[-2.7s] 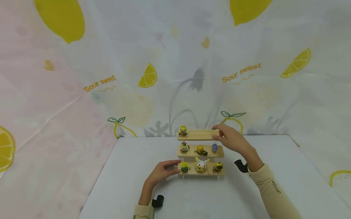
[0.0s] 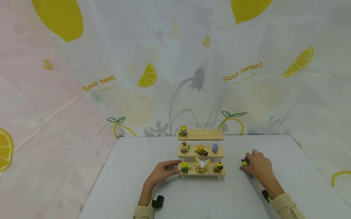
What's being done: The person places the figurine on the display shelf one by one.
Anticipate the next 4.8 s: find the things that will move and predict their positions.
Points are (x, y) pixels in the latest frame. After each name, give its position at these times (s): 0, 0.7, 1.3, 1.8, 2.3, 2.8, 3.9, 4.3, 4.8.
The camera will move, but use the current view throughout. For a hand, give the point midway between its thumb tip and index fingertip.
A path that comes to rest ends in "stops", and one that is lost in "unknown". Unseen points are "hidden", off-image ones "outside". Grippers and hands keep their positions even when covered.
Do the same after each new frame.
yellow figurine with purple cape: (246, 162) (246, 160) (245, 156) (244, 152) (238, 142) (226, 133) (203, 130) (200, 131) (199, 132)
right hand: (243, 166) (243, 162) (243, 158) (242, 153) (237, 142) (224, 134) (202, 131) (198, 131) (196, 132)

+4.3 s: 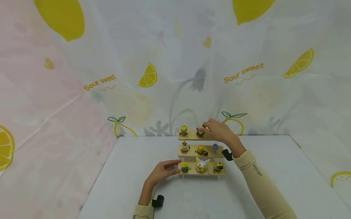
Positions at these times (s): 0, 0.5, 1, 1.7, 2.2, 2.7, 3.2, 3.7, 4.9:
right hand: (198, 132) (196, 132) (195, 132) (206, 130) (222, 138) (234, 153) (242, 163) (250, 171) (252, 174)

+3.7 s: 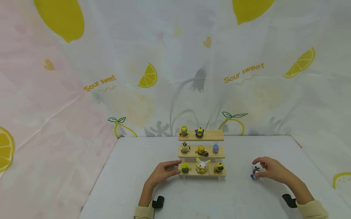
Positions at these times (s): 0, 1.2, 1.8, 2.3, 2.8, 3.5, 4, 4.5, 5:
black and white figurine: (256, 173) (256, 173) (257, 169) (256, 159) (249, 149) (234, 134) (223, 130) (217, 130) (216, 131)
right hand: (251, 172) (253, 175) (254, 171) (253, 162) (247, 152) (233, 136) (222, 130) (216, 131) (215, 132)

